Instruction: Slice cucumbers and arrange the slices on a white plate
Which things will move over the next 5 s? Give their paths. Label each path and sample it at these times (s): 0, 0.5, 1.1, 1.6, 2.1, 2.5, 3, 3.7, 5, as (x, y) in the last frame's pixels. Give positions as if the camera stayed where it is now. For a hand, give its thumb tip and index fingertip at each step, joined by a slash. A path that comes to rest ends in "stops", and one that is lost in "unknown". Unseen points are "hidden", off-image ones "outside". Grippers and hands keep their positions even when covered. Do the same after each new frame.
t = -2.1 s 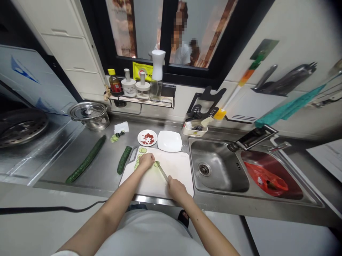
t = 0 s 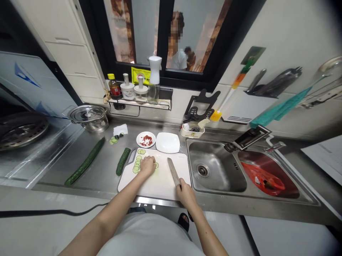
kitchen knife: (175, 175) (174, 175) (174, 174) (173, 174) (173, 174) (174, 174) (173, 174) (167, 180) (164, 176)
cucumber slice: (157, 165) (155, 172) (135, 173) (135, 173) (135, 173) (135, 173) hidden hidden hidden
cucumber slice: (143, 151) (143, 151) (143, 151) (143, 151) (143, 151) (144, 152) (154, 162) stops
left hand: (155, 163)/(155, 163) (152, 169)/(154, 167) (132, 171)/(133, 170) (136, 165)/(137, 161) (143, 152)/(141, 149) (142, 152)/(142, 150) (151, 160)/(153, 159) stops
right hand: (180, 185)/(178, 183) (179, 184)/(178, 183) (179, 184)/(178, 182) (179, 184)/(177, 182) (178, 184)/(176, 181) (178, 184)/(176, 180) (178, 184)/(176, 181) (175, 188)/(172, 186) (173, 185)/(169, 182)

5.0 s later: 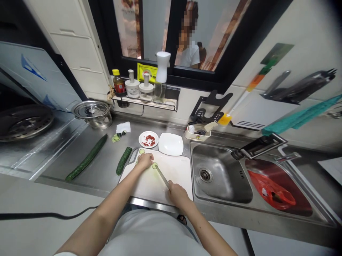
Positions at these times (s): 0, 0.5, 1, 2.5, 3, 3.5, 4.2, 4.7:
kitchen knife: (165, 180) (164, 178) (163, 177) (164, 175) (166, 181) (176, 179) (175, 177) (175, 176)
cucumber slice: (155, 166) (154, 166) (154, 165) (155, 166) (155, 165) (155, 166) (135, 178) (134, 177)
left hand: (152, 162)/(152, 160) (152, 162)/(153, 160) (152, 162)/(152, 160) (152, 162)/(152, 160) (152, 161)/(153, 161) (153, 163)/(154, 163) (133, 176)/(133, 176) (130, 175)/(131, 175)
right hand: (173, 190)/(169, 186) (172, 188)/(168, 185) (171, 187)/(168, 184) (173, 184)/(169, 181) (175, 191)/(171, 189) (181, 189)/(179, 188) (179, 186)/(178, 183) (179, 186)/(178, 182)

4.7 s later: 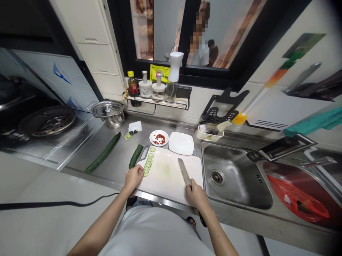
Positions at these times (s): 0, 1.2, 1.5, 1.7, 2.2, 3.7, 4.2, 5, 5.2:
kitchen knife: (185, 176) (185, 175) (184, 174) (184, 174) (184, 174) (175, 177) stops
cucumber slice: (152, 149) (153, 149) (154, 149) (161, 158) (167, 166) stops
left hand: (142, 172)/(143, 172) (151, 149)/(151, 148) (151, 148)/(152, 147) (157, 155)/(159, 154) (165, 162)/(166, 162) stops
right hand: (190, 185)/(189, 182) (189, 185)/(187, 183) (189, 184)/(187, 183) (189, 184)/(187, 183) (189, 185)/(187, 183) (184, 187)/(180, 185) stops

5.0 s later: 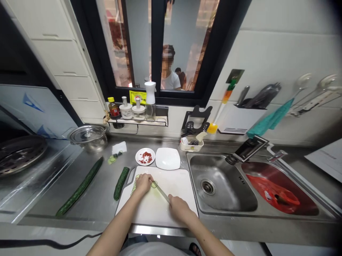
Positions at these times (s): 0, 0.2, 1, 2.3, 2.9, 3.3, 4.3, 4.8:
kitchen knife: (164, 194) (164, 194) (167, 198) (174, 198) (189, 193) (188, 190) (187, 196) (187, 196)
cucumber slice: (154, 184) (154, 184) (155, 184) (136, 202) (136, 202) hidden hidden hidden
left hand: (150, 181)/(152, 181) (150, 181)/(152, 181) (150, 181)/(152, 181) (133, 200)/(136, 199) (132, 201)/(134, 198) (146, 185)/(146, 182) (161, 169)/(160, 171) (161, 167)/(161, 170)
right hand: (174, 202)/(169, 202) (174, 203)/(170, 201) (178, 210)/(173, 207) (180, 206)/(176, 205) (190, 197)/(192, 192) (191, 197)/(193, 195) (183, 164)/(184, 165) (180, 165)/(181, 165)

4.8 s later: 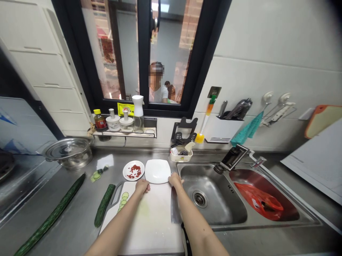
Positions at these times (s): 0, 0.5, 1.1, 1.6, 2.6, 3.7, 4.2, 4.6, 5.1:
white square plate: (158, 171) (160, 171) (157, 197) (148, 212) (147, 212) stops
cucumber slice: hidden hidden (119, 227) (119, 227) (119, 227) (118, 227) (126, 218) (140, 208) (144, 205)
left hand: (150, 181)/(150, 185) (151, 181)/(150, 184) (142, 213)/(138, 221) (136, 231)/(129, 238) (135, 231)/(128, 240) (116, 228)/(113, 233) (127, 216)/(122, 221) (140, 205)/(137, 206) (143, 201)/(143, 202)
right hand: (170, 177)/(171, 176) (171, 173)/(170, 175) (173, 204)/(176, 205) (165, 221)/(169, 222) (165, 225)/(167, 221) (165, 217)/(164, 214) (159, 210)/(159, 211) (146, 203)/(144, 200) (149, 203)/(146, 206)

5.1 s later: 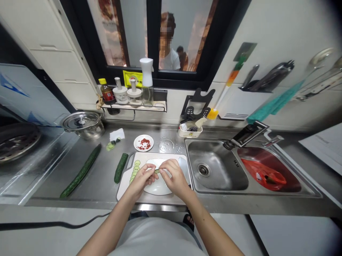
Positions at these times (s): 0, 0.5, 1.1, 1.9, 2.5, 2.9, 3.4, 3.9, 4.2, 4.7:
cucumber slice: (157, 171) (158, 167) (157, 167) (158, 164) (158, 163) (158, 163) (158, 163) (158, 165) stops
left hand: (155, 167)/(155, 169) (158, 169)/(155, 164) (158, 170)/(155, 162) (157, 167)/(158, 161) (157, 165)/(158, 161) (156, 163)/(158, 160) (156, 163)/(158, 160) (155, 165)/(156, 162) (142, 172)/(143, 169) (132, 183)/(128, 182)
right hand: (161, 170)/(159, 172) (162, 171)/(157, 171) (161, 172)/(158, 173) (161, 168)/(160, 170) (161, 168)/(160, 167) (160, 169)/(160, 168) (160, 168)/(160, 168) (162, 169)/(162, 169) (167, 173)/(166, 172) (168, 175)/(167, 175)

